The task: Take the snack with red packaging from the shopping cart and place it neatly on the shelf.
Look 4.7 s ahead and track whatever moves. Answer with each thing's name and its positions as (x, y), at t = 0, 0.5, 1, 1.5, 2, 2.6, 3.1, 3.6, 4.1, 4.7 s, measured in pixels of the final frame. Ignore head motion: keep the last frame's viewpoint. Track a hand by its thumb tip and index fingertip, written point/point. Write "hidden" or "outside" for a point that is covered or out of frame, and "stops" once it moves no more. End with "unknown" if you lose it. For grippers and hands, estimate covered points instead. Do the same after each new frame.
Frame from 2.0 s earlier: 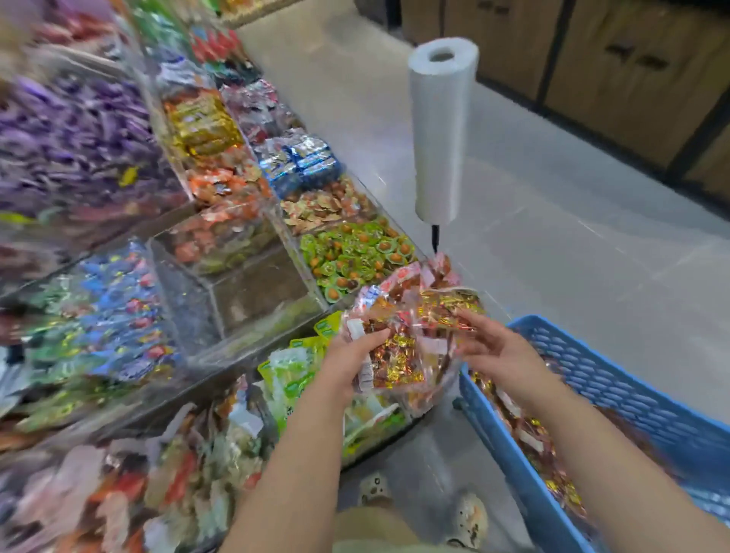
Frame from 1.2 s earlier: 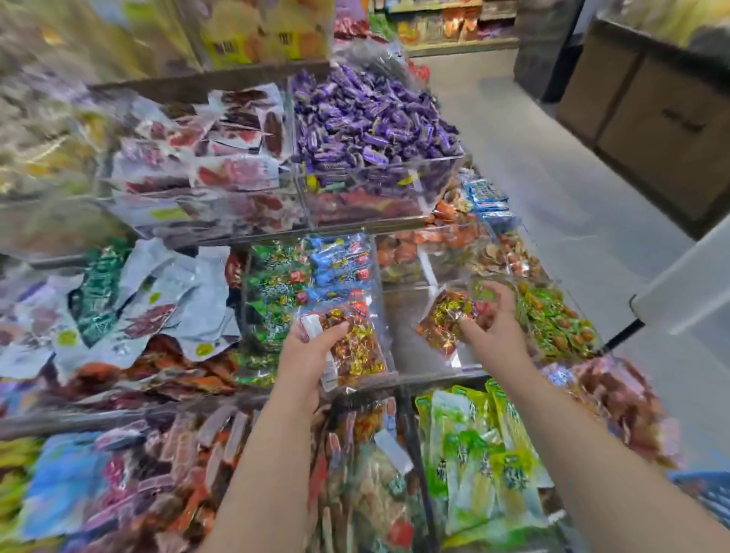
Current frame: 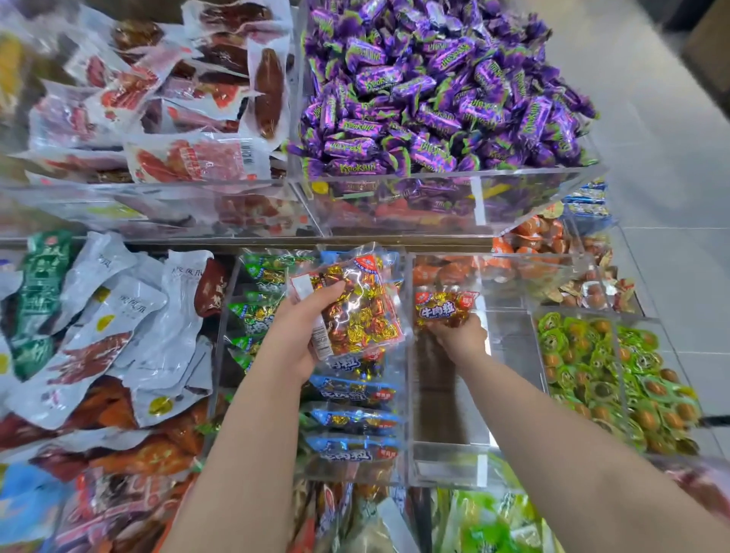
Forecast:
red beef-cube snack packet: (354, 308) (359, 314) (416, 358) (472, 381) (475, 357) (481, 315) (438, 331) (441, 318) (448, 319) (448, 319)
blue beef-cube snack packet: hidden hidden (337, 350) (318, 384) (355, 362) (359, 357) (349, 334) (350, 330) (380, 347) (376, 446)
left hand: (348, 290)/(344, 281) (355, 292)/(349, 282) (349, 313)/(342, 323) (293, 366)/(272, 347) (382, 338)/(378, 298) (369, 330)/(351, 309) (349, 308)/(313, 290) (339, 312)/(327, 297) (354, 333)/(362, 323) (363, 439)/(358, 421)
right hand: (427, 323)/(451, 317) (453, 322)/(495, 317) (425, 373)/(431, 358) (471, 386)/(516, 349) unknown

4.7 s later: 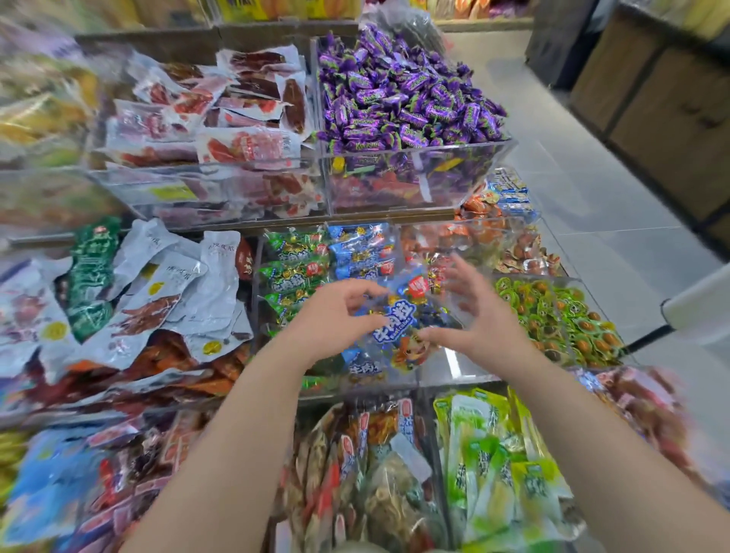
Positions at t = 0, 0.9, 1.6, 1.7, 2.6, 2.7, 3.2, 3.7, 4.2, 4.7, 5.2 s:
blue beef-cube snack packet: (401, 322) (373, 348) (364, 357) (368, 367) (375, 359) (375, 359) (375, 359) (375, 359) hidden hidden hidden
left hand: (393, 314)/(392, 292) (336, 335)/(373, 289) (352, 320)/(363, 286) (363, 318)/(363, 285) (376, 374)/(372, 282) (380, 369)/(366, 278) (377, 380)/(365, 283) (509, 399)/(514, 399) outside outside outside
right hand: (415, 333)/(443, 254) (367, 361)/(378, 334) (366, 366)/(381, 346) (376, 384)/(386, 358) (368, 371)/(381, 288) (367, 366)/(379, 285) (371, 370)/(379, 290) (540, 466)/(536, 456) outside outside outside

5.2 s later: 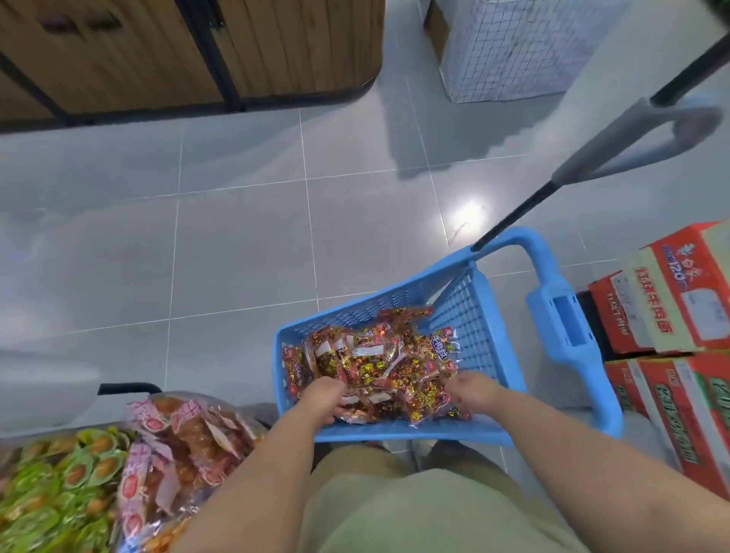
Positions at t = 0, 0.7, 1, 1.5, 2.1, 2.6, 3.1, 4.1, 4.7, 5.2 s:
red beef-cube snack packet: (427, 398) (430, 397) (410, 379) (363, 384) (355, 372) hidden hidden hidden hidden hidden
red beef-cube snack packet: (408, 367) (408, 367) (407, 367) (404, 366) (387, 352) (365, 371) (360, 386) outside outside outside
red beef-cube snack packet: (439, 347) (439, 347) (439, 347) (439, 347) (439, 347) (437, 349) (430, 350) (225, 508) outside outside
left hand: (342, 386)/(346, 393) (349, 384)/(349, 393) (397, 359)/(397, 371) (360, 388)/(356, 384) (365, 383)/(361, 355) (362, 359)/(356, 360) (357, 373)/(348, 374) outside outside unknown
right hand: (455, 388)/(458, 393) (435, 394)/(440, 388) (421, 368)/(414, 365) (406, 381)/(414, 345) (389, 347)/(392, 335) (436, 347)/(455, 334) (425, 353)/(435, 353) (261, 519)/(237, 501) outside outside

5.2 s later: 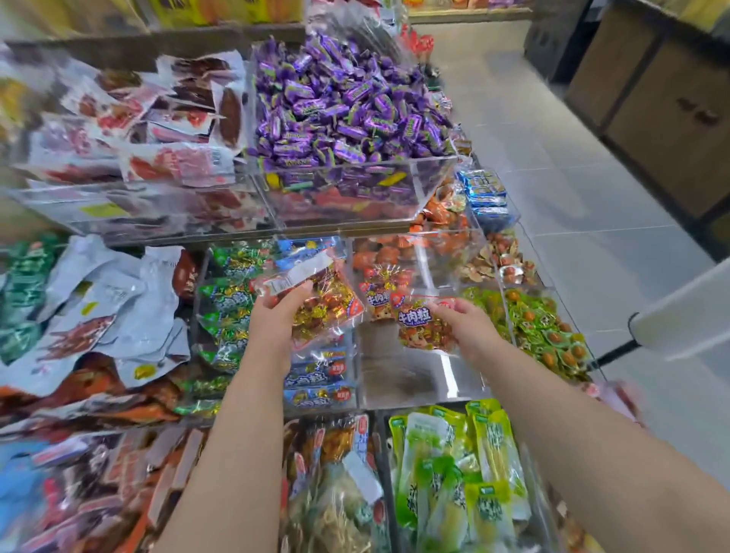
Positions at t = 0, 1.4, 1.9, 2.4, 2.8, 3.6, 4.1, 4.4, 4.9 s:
red beef-cube snack packet: hidden hidden hidden (339, 290) (328, 284) (325, 282) (328, 283) (343, 271) (418, 292)
red beef-cube snack packet: (316, 298) (341, 274) (382, 292) (413, 303) (391, 329) (388, 318) (386, 312) (390, 315) (388, 307)
red beef-cube snack packet: (423, 324) (399, 305) (396, 301) (391, 296) (387, 291) stops
left hand: (311, 284)/(298, 283) (335, 263)/(326, 262) (387, 273)/(383, 278) (328, 277)/(328, 275) (314, 277)/(312, 275) (312, 274)/(309, 273) (313, 275)/(312, 271) (327, 268)/(326, 260) (400, 281)/(407, 287)
right hand: (427, 306)/(431, 307) (379, 319)/(436, 293) (392, 321)/(384, 288) (433, 297)/(428, 295) (390, 333)/(415, 296) (377, 328)/(413, 280) (380, 328)/(398, 277) (381, 334)/(418, 286) (416, 310)/(414, 270)

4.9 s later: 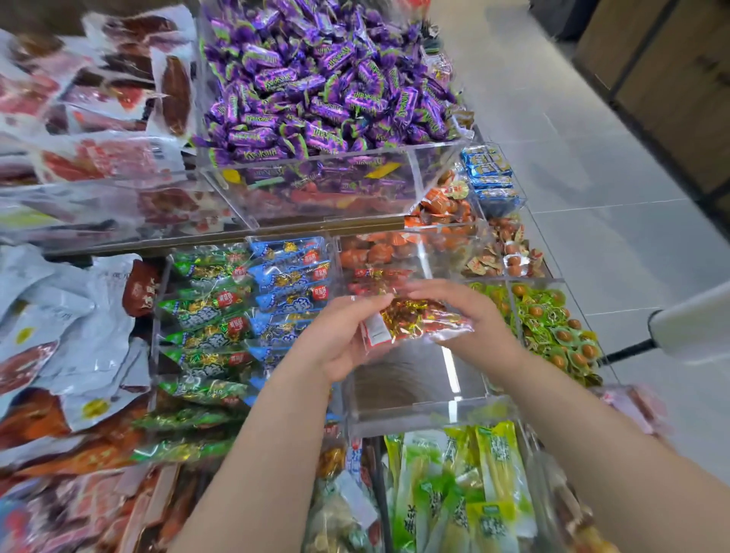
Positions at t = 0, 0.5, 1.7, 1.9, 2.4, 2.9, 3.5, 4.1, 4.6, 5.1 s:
red beef-cube snack packet: (415, 322) (383, 336) (384, 330) (382, 330) (381, 333) (379, 330) (402, 380) (402, 380) hidden hidden
left hand: (393, 296)/(402, 302) (351, 314)/(304, 263) (350, 312)/(305, 263) (351, 311)/(304, 263) (351, 312)/(304, 263) (349, 314)/(305, 265) (393, 338)/(391, 330) outside outside outside
right hand: (413, 332)/(410, 284) (389, 341)/(392, 327) (376, 344)/(402, 315) (366, 349)/(399, 300) (373, 353)/(408, 284) (364, 348)/(414, 285) (447, 359)/(448, 349) outside outside outside

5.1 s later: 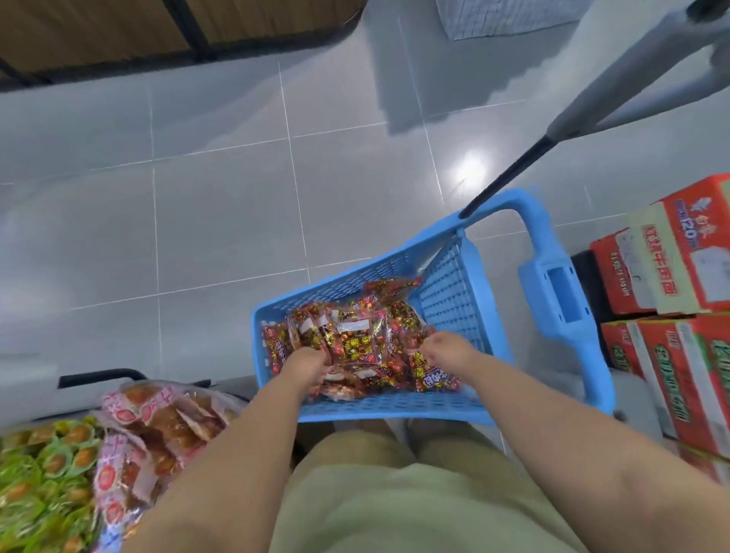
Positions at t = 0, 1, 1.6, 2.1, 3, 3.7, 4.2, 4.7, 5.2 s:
red beef-cube snack packet: (433, 372) (404, 336) (328, 365) (327, 359) hidden hidden hidden hidden hidden
red beef-cube snack packet: hidden hidden (390, 357) (395, 328) (307, 360) hidden hidden outside outside
red beef-cube snack packet: (356, 339) (356, 339) (356, 339) (356, 339) (361, 335) (332, 346) (310, 348) (177, 510) outside
left hand: (323, 354)/(328, 364) (346, 344)/(349, 353) (336, 357)/(317, 360) (329, 349)/(320, 349) (302, 353)/(291, 354) (311, 341)/(310, 337) (299, 347)/(288, 338) outside outside
right hand: (422, 348)/(422, 353) (404, 327)/(409, 309) (389, 373)/(393, 360) (397, 303)/(400, 314) (368, 332)/(376, 330) (344, 334)/(348, 344) (314, 335)/(324, 327) (186, 493)/(169, 485) outside

